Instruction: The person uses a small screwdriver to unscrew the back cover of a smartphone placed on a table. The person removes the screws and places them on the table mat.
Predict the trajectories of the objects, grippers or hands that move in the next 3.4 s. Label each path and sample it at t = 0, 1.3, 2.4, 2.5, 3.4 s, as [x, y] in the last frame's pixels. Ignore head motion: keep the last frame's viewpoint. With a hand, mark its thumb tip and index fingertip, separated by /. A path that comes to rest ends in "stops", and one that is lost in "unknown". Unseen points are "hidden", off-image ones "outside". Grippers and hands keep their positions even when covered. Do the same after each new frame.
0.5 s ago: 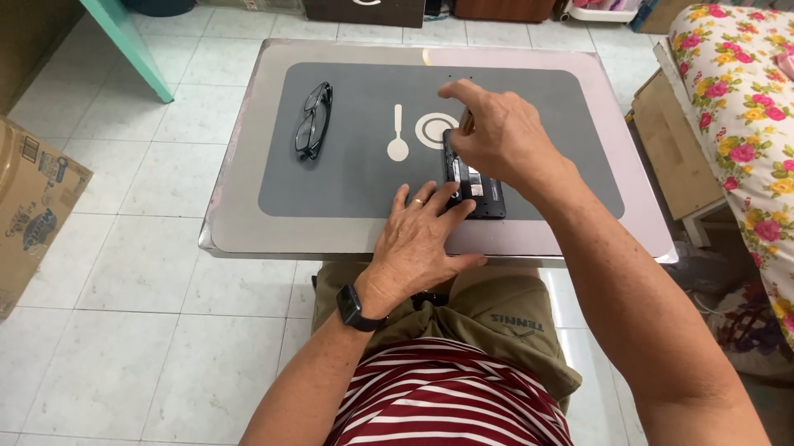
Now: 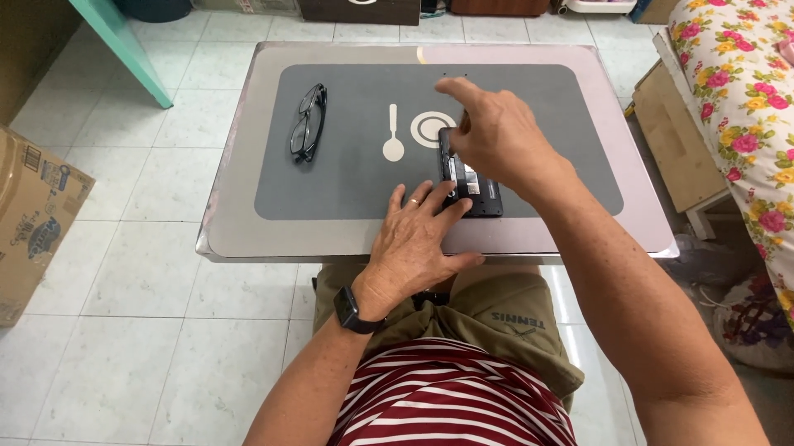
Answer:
small screwdriver: [463, 125] [475, 136] [470, 136] [470, 135] [456, 127]
right hand: [467, 129]/[440, 88] [483, 128]/[462, 96] [477, 131]/[455, 97] [477, 131]/[456, 99] [455, 127]/[431, 97]

